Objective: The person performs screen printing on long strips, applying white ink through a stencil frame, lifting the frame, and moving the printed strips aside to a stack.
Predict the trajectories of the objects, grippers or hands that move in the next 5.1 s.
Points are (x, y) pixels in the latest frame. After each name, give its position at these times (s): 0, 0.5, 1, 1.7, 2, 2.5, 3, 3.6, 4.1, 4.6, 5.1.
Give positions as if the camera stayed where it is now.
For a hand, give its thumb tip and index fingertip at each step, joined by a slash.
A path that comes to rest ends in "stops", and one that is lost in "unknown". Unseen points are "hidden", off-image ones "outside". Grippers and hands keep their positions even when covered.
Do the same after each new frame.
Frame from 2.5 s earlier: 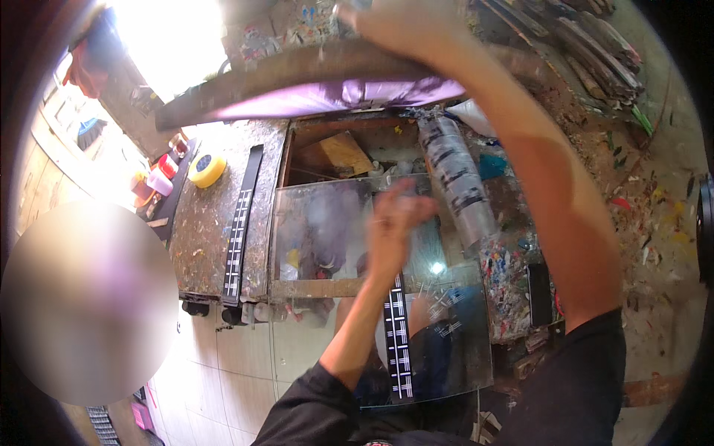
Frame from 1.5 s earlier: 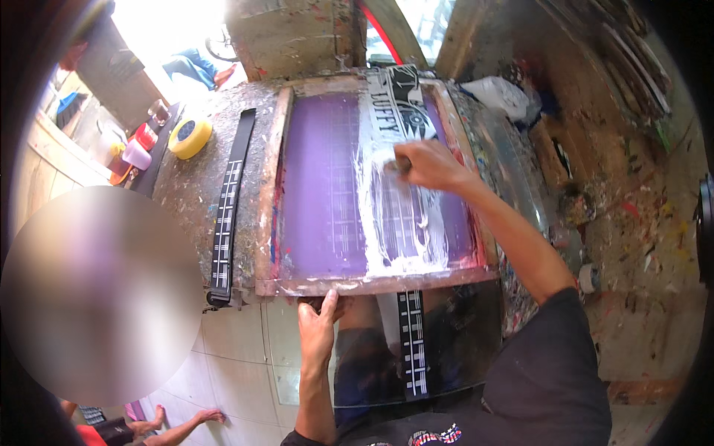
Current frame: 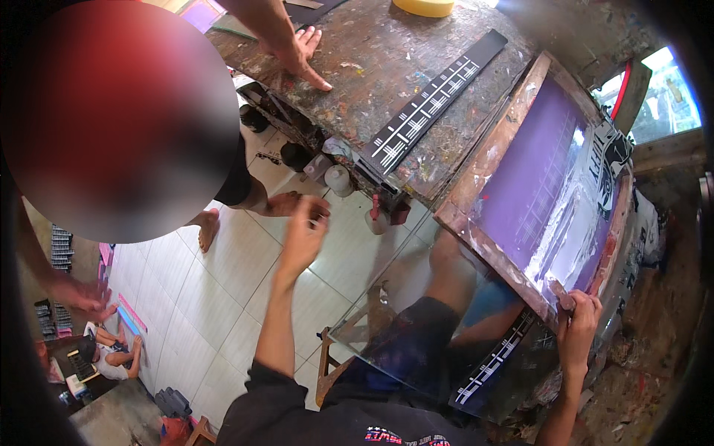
small squeegee: (562, 295) (556, 296) (551, 285) (552, 279) (552, 277) (552, 278) (552, 276) (591, 194) (569, 260) (570, 272) (563, 287)
spray bottle with pink nozzle: (378, 216) (357, 222) (262, 281) (462, 192) (464, 196) (461, 192) (457, 192) (316, 210) (300, 220) (314, 220) (337, 219)
left hand: (330, 234)/(327, 220) (358, 215)/(351, 206) (232, 259)/(211, 247) (548, 237)/(555, 213) (548, 239)/(553, 215) (556, 242)/(561, 218) (560, 238)/(562, 218) (400, 164)/(391, 92) (323, 218)/(314, 215) (362, 215)/(354, 211) (278, 204)/(278, 200)
right hand: (565, 304)/(572, 293) (555, 318)/(564, 303) (547, 302)/(560, 292) (554, 288)/(558, 279) (553, 285)/(557, 277) (555, 284)/(559, 278) (552, 282)/(559, 274) (593, 202)/(595, 198) (574, 263)/(580, 258) (571, 281)/(581, 272) (568, 300)/(570, 292)

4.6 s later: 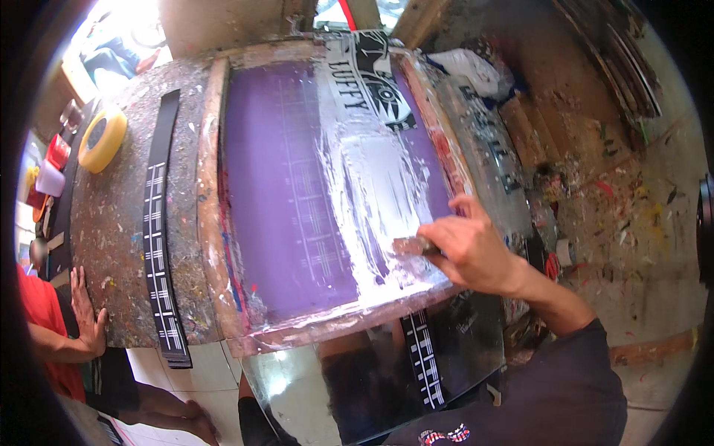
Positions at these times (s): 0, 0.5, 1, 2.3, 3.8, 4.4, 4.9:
wooden screen printing frame with purple mesh: (335, 184) (335, 184) (335, 184) (335, 184) (335, 184) (370, 162) outside
small squeegee: (413, 245) (421, 262) (372, 189) (391, 245) (381, 182) (438, 258) hidden
black strip with white plaid print: (421, 346) (421, 346) (421, 346) (421, 346) (421, 346) (421, 346) (400, 275)
left hand: (252, 313)/(244, 315) (194, 374)/(192, 370) outside outside/(477, 439) (328, 324)/(289, 294) (332, 321)/(274, 323) (407, 335)/(401, 306)
right hand: (424, 248)/(424, 233) (440, 263)/(432, 259) (383, 196)/(382, 182) (411, 243)/(399, 231) (395, 184)/(386, 176) (417, 271)/(448, 236) unknown

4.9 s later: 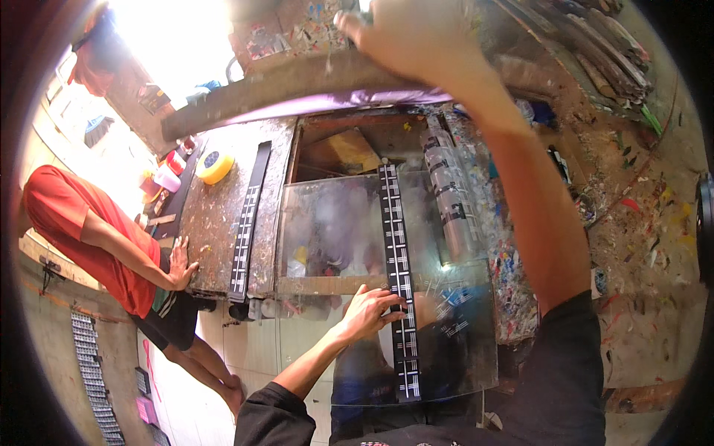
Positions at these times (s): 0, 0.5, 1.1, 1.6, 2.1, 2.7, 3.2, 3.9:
wooden screen printing frame with purple mesh: (351, 89) (358, 61) (357, 71) hidden hidden (347, 80) (369, 191) (365, 193)
small squeegee: hidden hidden hidden hidden hidden (355, 18) (404, 236) (396, 218)
transparent film with printed pattern and letters: (451, 195) (451, 195) (451, 195) (414, 200) (410, 201) (428, 172) (485, 174) (485, 174)
black strip with white plaid print: (398, 273) (381, 261) (232, 235) (232, 235) hidden hidden hidden hidden
black strip with white plaid print: hidden (401, 297) (401, 297) (405, 290) (401, 289) (408, 331) stops
left hand: (403, 327)/(403, 303) (369, 293)/(370, 288) (315, 275)/(316, 253) (400, 300)/(394, 263) (398, 304)/(390, 265) (459, 217)/(444, 198) (333, 287)/(327, 292) (338, 292)/(339, 302)
right hand: (348, 24)/(381, 33) outside outside unknown

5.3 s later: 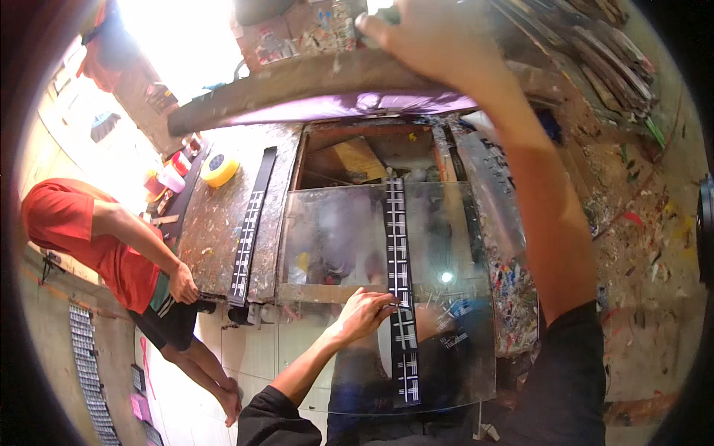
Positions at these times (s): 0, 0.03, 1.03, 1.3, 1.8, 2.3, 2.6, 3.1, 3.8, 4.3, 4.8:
wooden screen printing frame with purple mesh: (357, 89) (352, 89) (367, 80) (370, 84) (376, 84) (341, 82) (333, 180) (364, 208) (378, 201) (354, 165) (365, 84)
small squeegee: (385, 16) (383, 10) hidden hidden hidden hidden (401, 195) (406, 238) (409, 281) (388, 132) (432, 5)
transparent film with printed pattern and letters: (489, 190) (489, 190) (489, 190) (489, 190) (424, 214) (430, 188) hidden hidden hidden hidden (455, 194)
black strip with white plaid print: (399, 279) (395, 270) (218, 234) (218, 234) (218, 234) (218, 234) hidden hidden hidden hidden hidden
black strip with white plaid print: (413, 296) (413, 296) (413, 296) (413, 296) (407, 303) (399, 300) (399, 300) (399, 300) (399, 300) (399, 300) (371, 262)
left hand: (390, 310)/(392, 301) (377, 304)/(380, 297) (476, 286)/(470, 258) (403, 316)/(396, 275) (397, 321)/(392, 279) (460, 246)/(454, 231) (307, 250)/(294, 235) (341, 304)/(333, 306) (340, 300)/(341, 310) (331, 245)/(315, 226) (342, 282)/(347, 272)
right hand: (390, 31)/(407, 35) (394, 25)/(410, 25) (392, 7)/(403, 9) outside/(399, 2) outside (358, 20)/(399, 15) (388, 196)/(416, 191) (414, 243)/(416, 235) (417, 292)/(412, 281) (373, 133)/(405, 122) (439, 12)/outside

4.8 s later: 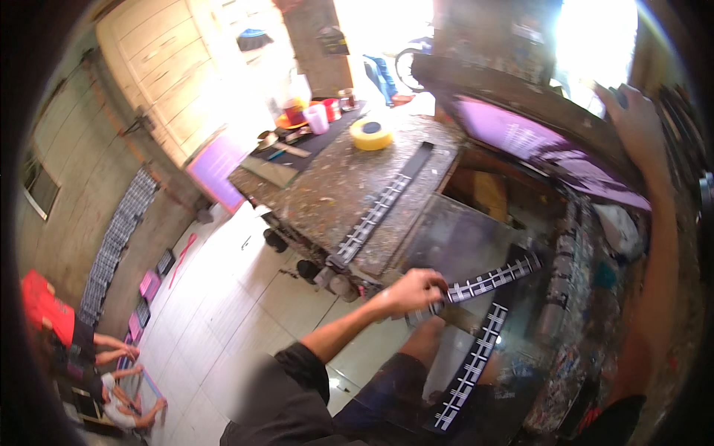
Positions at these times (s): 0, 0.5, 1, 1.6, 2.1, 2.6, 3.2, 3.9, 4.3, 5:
wooden screen printing frame with purple mesh: (541, 136) (542, 130) (553, 147) (557, 144) (524, 240) (495, 246) (497, 247) (505, 236) (554, 158) (542, 127)
small squeegee: (611, 98) hidden hidden hidden (532, 266) (507, 244) (523, 213) (510, 297) (588, 117) hidden
transparent film with printed pattern and letters: (563, 262) (550, 264) (535, 266) (604, 284) stops
black strip with white plaid print: (474, 288) (317, 185) stops
black strip with white plaid print: (486, 340) (486, 340) (482, 336) (477, 361) (477, 361) (477, 361) (477, 361) (477, 361) (486, 320) (342, 225)
left hand: (439, 293)/(445, 287) (351, 194)/(356, 182) (466, 350)/(483, 311) (489, 331)/(484, 284) (442, 266)/(435, 274) (430, 309)/(417, 305) (431, 311)/(418, 319) (429, 283)/(417, 291) (471, 346)/(479, 328) (307, 201)/(300, 176)
right hand: (614, 107)/(603, 85) (584, 77)/(591, 70) (573, 73)/(582, 70) (565, 70)/(580, 74) (518, 271)/(540, 261) (511, 257)/(508, 249) (528, 220)/(528, 215) (501, 296)/(525, 287) (583, 119)/(600, 129) (608, 77)/(623, 70)

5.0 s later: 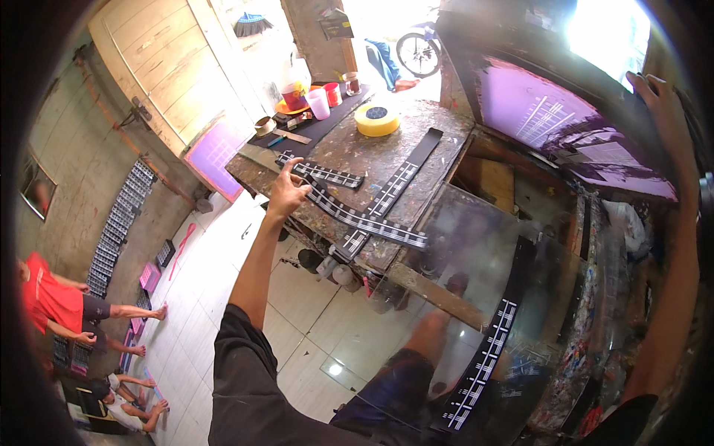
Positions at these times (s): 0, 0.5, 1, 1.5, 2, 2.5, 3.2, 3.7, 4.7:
wooden screen printing frame with purple mesh: (563, 123) (563, 128) (578, 151) (576, 144) (580, 145) (557, 128) (505, 244) (508, 243) (577, 174)
small squeegee: hidden hidden hidden hidden hidden (615, 83) (515, 317) (539, 220) (618, 126)
transparent film with printed pattern and letters: (618, 294) (618, 294) (618, 294) (554, 272) (567, 264) (578, 258) (610, 289) stops
black strip with white plaid print: (500, 329) (500, 329) (500, 329) (491, 344) (481, 360) (471, 376) (471, 376) (471, 376) (501, 316)
left hand: (309, 189)/(302, 161) (576, 376)/(602, 353) (480, 353)/(497, 316) (469, 359)/(490, 319) unknown
right hand: (635, 80)/(648, 75) (642, 108)/(628, 79) (610, 66)/(605, 57) (619, 63)/(615, 61) (617, 63)/(615, 64) (603, 89)/(609, 82) (531, 315)/(529, 305) (539, 228)/(545, 218) (610, 131)/(627, 142)

